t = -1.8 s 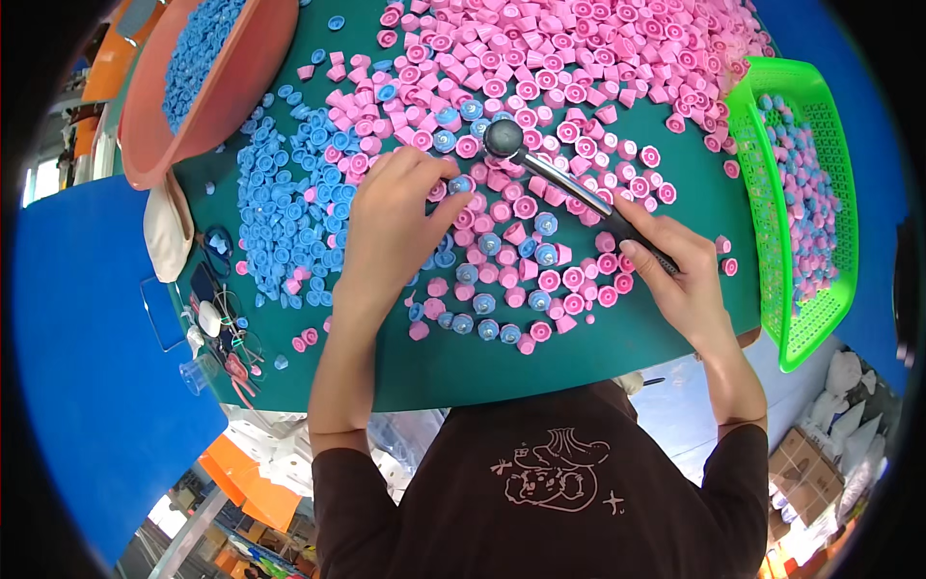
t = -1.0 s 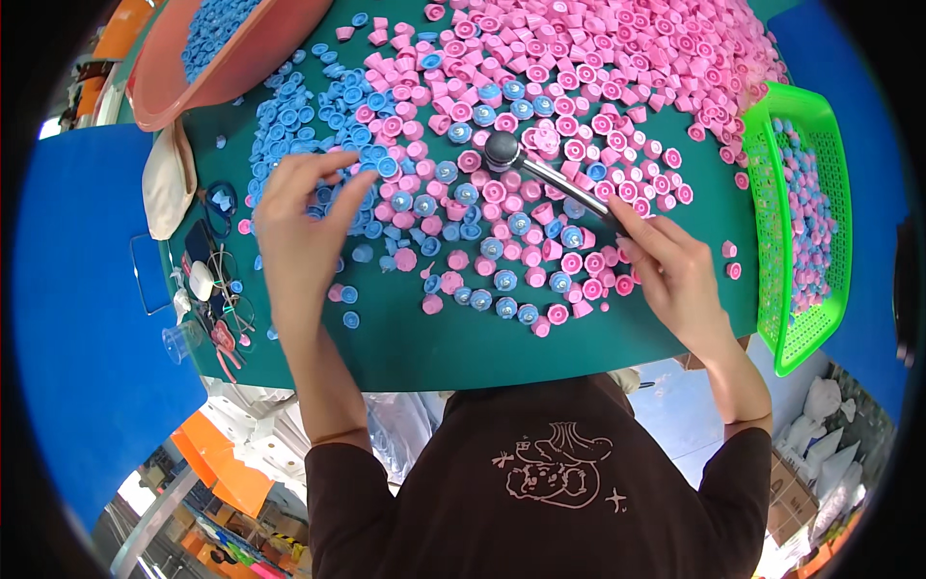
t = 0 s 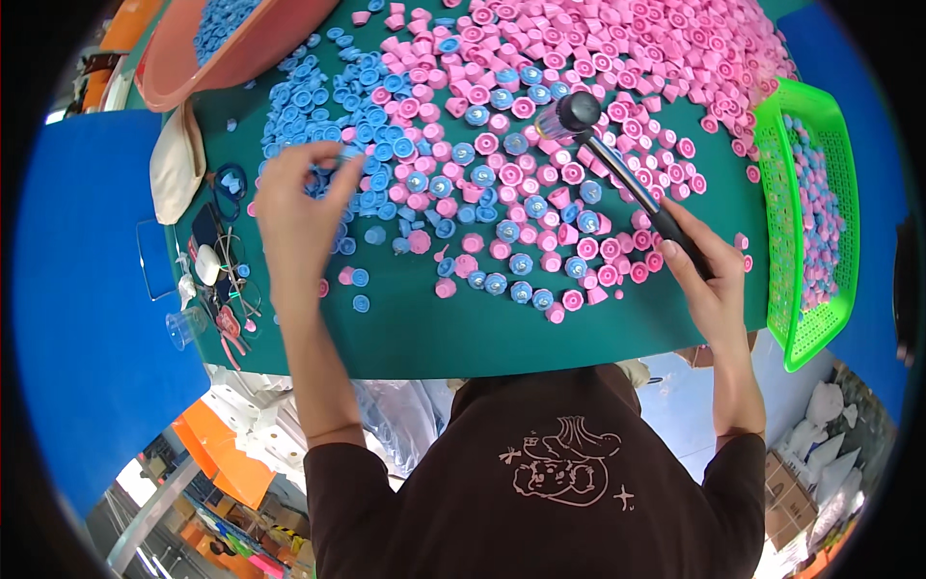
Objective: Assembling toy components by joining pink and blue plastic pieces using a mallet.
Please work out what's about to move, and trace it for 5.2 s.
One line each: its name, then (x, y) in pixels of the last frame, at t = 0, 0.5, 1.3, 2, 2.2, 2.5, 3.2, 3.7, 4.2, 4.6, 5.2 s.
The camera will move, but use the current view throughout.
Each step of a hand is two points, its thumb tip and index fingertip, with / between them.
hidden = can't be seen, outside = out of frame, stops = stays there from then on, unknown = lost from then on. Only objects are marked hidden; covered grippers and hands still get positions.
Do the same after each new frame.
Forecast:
mallet with black handle: (637, 190) (618, 204) (631, 174) (616, 186) (616, 182) (607, 178) (569, 177) (616, 160) (619, 172) (659, 174) (654, 170)
blue plastic cap: (350, 151) (510, 177) stops
blue plastic cap: hidden hidden hidden (345, 202) (361, 176) (482, 140) stops
blue plastic cap: hidden hidden hidden hidden hidden hidden hidden hidden hidden (316, 214) (517, 108)
left hand: (357, 165)/(336, 151) (510, 191)/(512, 170) (343, 202)/(335, 194) (350, 215)/(337, 198) (365, 197)/(347, 178) (484, 157)/(473, 127) (335, 184)/(319, 170) (324, 201)/(313, 193) (325, 224)/(311, 217) (315, 226)/(303, 210) (513, 121)/(507, 98)
right hand: (662, 246)/(667, 200) (652, 263)/(655, 216) (663, 237)/(658, 190) (655, 243)/(651, 197) (656, 241)/(649, 197) (647, 234)/(641, 186) (625, 228)/(601, 184) (653, 220)/(647, 173) (656, 229)/(649, 186) (688, 230)/(687, 185) (682, 224)/(683, 180)

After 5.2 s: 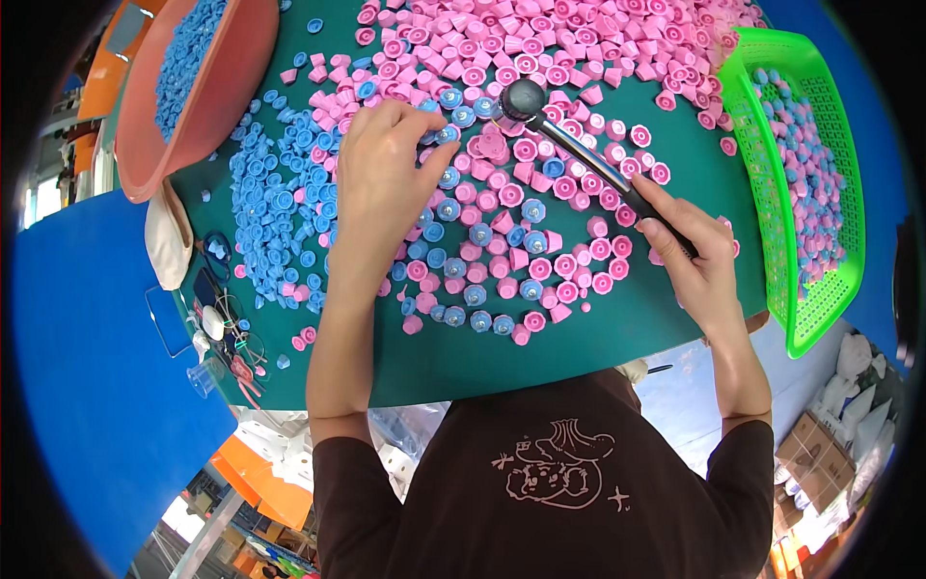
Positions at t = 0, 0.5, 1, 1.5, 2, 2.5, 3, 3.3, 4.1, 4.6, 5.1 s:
mallet with black handle: (602, 169) (531, 161) (586, 129) (587, 149) (609, 148) (685, 104) (683, 138) (639, 150) (598, 152) (651, 127) (611, 156)
blue plastic cap: hidden hidden hidden hidden hidden (274, 226) (294, 208) (493, 131) hidden hidden hidden
left hand: (448, 148)/(436, 126) (365, 169)/(342, 151) (294, 257)/(283, 253) (290, 253)/(279, 250) (334, 257)/(307, 225) (271, 237)/(261, 230) (297, 221)/(280, 210) (484, 145)/(475, 122) (405, 134)/(384, 117) (251, 231)/(244, 231) (241, 220)/(232, 217)
right hand: (643, 223)/(636, 175) (602, 209)/(572, 158) (632, 189)/(622, 137) (627, 210)/(620, 160) (640, 215)/(638, 164) (686, 212)/(672, 146) (705, 198)/(699, 153) (670, 211)/(672, 159) (655, 214)/(639, 162) (680, 184)/(680, 134) (654, 218)/(643, 165)

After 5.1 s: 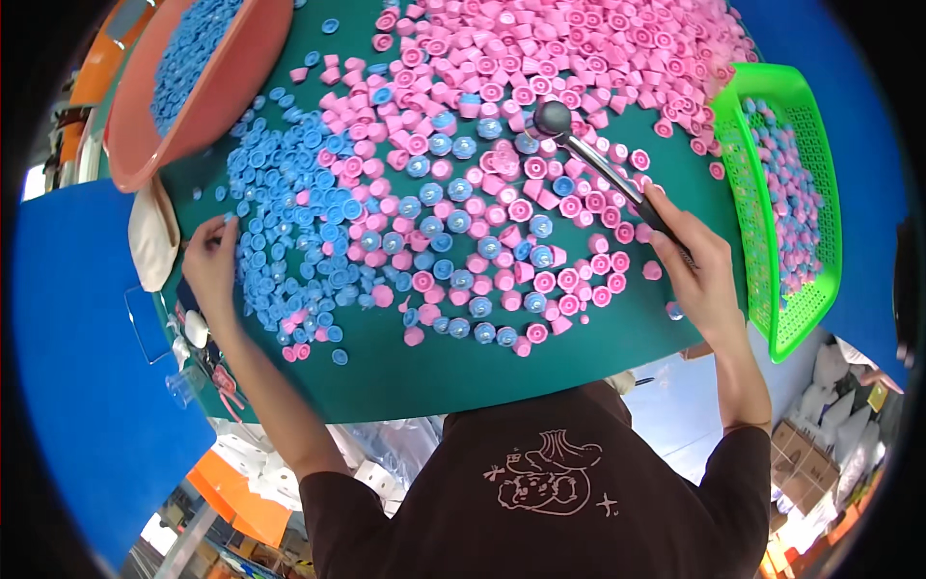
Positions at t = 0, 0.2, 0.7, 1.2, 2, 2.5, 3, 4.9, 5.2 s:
mallet with black handle: (616, 178) (626, 185) (646, 192) (626, 200) (672, 162) (656, 177) (626, 228) (642, 223) (627, 206)
blue plastic cap: (229, 219) (226, 210) (531, 167) (533, 168) hidden hidden hidden hidden hidden
blue plastic cap: hidden hidden hidden hidden hidden (246, 190) (517, 216) (491, 246) (491, 246)
left hand: (232, 222)/(222, 218) (230, 218)/(220, 208) (530, 180)/(520, 159) (532, 185)/(521, 159) (239, 226)/(231, 220) (249, 198)/(236, 189) (514, 229)/(512, 202) (275, 258)/(265, 248) (244, 262)/(235, 254)
right hand: (653, 237)/(647, 188) (662, 246)/(651, 197) (669, 244)/(669, 200) (660, 257)/(659, 209) (688, 223)/(680, 188) (674, 243)/(673, 200) (661, 283)/(660, 241) (673, 280)/(665, 237) (675, 265)/(661, 222)

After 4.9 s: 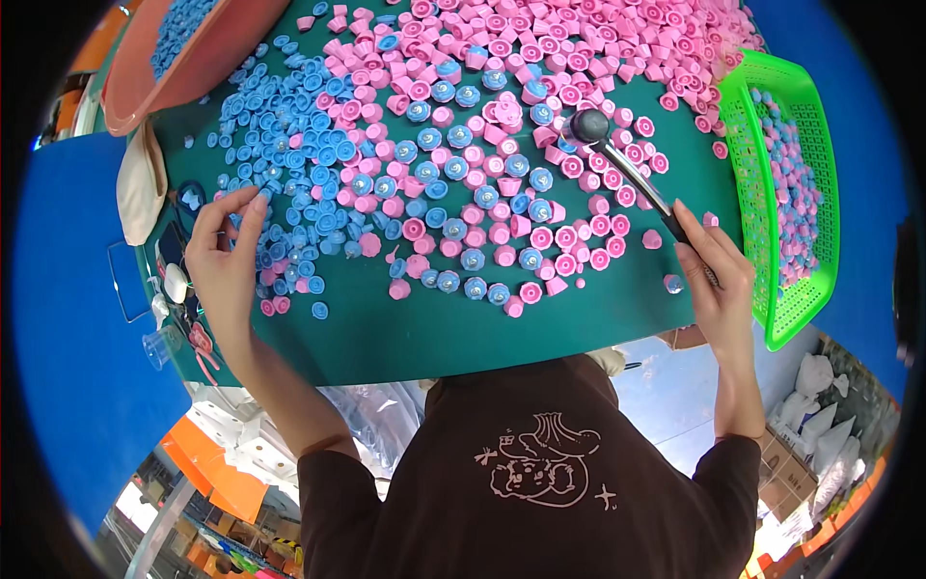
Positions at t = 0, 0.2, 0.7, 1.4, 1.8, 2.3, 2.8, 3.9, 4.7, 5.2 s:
mallet with black handle: (645, 188) (630, 172) (643, 167) (646, 177) (640, 169) (635, 184) (641, 189) (622, 193) (636, 216) (617, 216)
blue plastic cap: hidden hidden hidden (268, 197) (513, 133) (541, 131) hidden hidden hidden hidden
blue plastic cap: hidden hidden hidden hidden hidden hidden hidden (314, 154) (562, 166) (553, 172)
left hand: (262, 201)/(253, 192) (230, 208)/(222, 202) (264, 181)/(251, 173) (264, 206)/(252, 194) (492, 148)/(489, 121) (534, 145)/(532, 123) (268, 140)/(258, 131) (308, 170)/(296, 155) (548, 178)/(544, 154) (415, 159)/(397, 132)
right hand: (674, 250)/(669, 203) (676, 236)/(665, 189) (676, 226)/(671, 180) (676, 235)/(676, 190) (673, 232)/(673, 186) (670, 241)/(669, 194) (673, 253)/(670, 207) (662, 256)/(659, 210) (665, 270)/(665, 227) (664, 271)/(658, 227)

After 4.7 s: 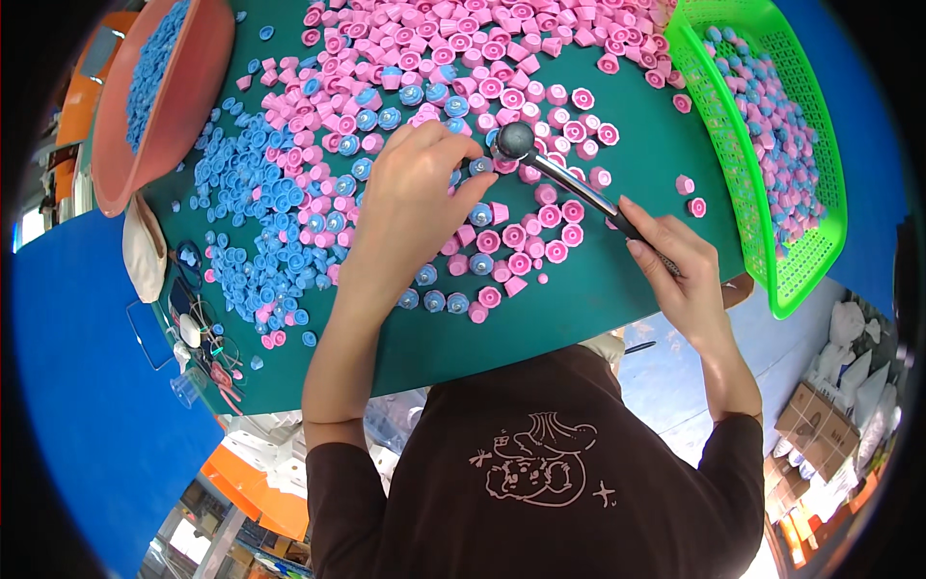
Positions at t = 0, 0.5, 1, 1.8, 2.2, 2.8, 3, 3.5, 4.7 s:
mallet with black handle: (590, 197) (564, 201) (601, 157) (621, 160) (627, 179) (593, 184) (651, 150) (622, 154) (639, 181)
blue plastic cap: hidden hidden hidden (319, 163) (512, 157) (525, 156) (530, 155) (530, 155) hidden
left hand: (484, 178)/(473, 155) (346, 193)/(325, 173) (243, 223)/(233, 215) (330, 181)/(312, 161) (513, 172)/(504, 150) (326, 170)/(306, 155) (223, 201)/(216, 197) (254, 164)/(239, 153) (536, 158)/(528, 133)
right hand: (634, 248)/(624, 202) (630, 251)/(609, 206) (645, 216)/(635, 169) (656, 224)/(649, 176) (661, 239)/(658, 191) (653, 244)/(638, 197) (676, 214)/(673, 168) (657, 216)/(652, 169) (670, 239)/(669, 194)

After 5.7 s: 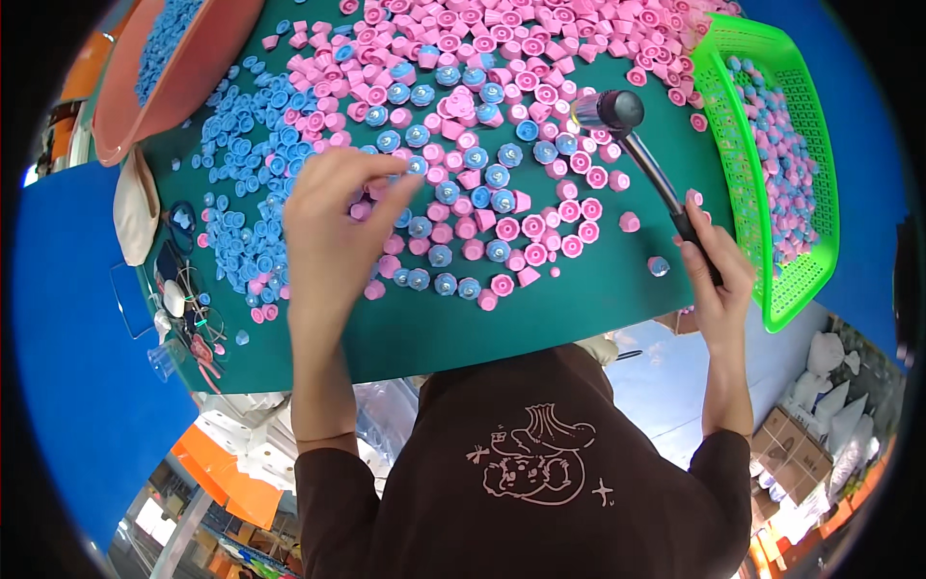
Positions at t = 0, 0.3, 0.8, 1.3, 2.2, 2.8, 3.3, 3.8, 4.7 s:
mallet with black handle: (661, 184) (659, 189) (652, 195) (657, 192) (626, 197) (678, 148) (697, 185) (645, 249) (656, 243)
blue plastic cap: (415, 166) (565, 144) (564, 141) (559, 140) hidden hidden hidden hidden hidden
left hand: (398, 182)/(387, 168) (544, 159)/(537, 141) (553, 155)/(542, 132) (562, 151)/(556, 130) (465, 139)/(445, 108) (267, 203)/(259, 197) (225, 191)/(216, 181) (177, 195)/(174, 167) (515, 243)/(510, 220)
right hand: (684, 243)/(687, 200) (683, 249)/(686, 207) (679, 252)/(680, 211) (681, 251)/(685, 207) (667, 257)/(665, 212) (692, 203)/(697, 162) (699, 251)/(713, 206) (615, 318)/(635, 265) (661, 300)/(674, 264)

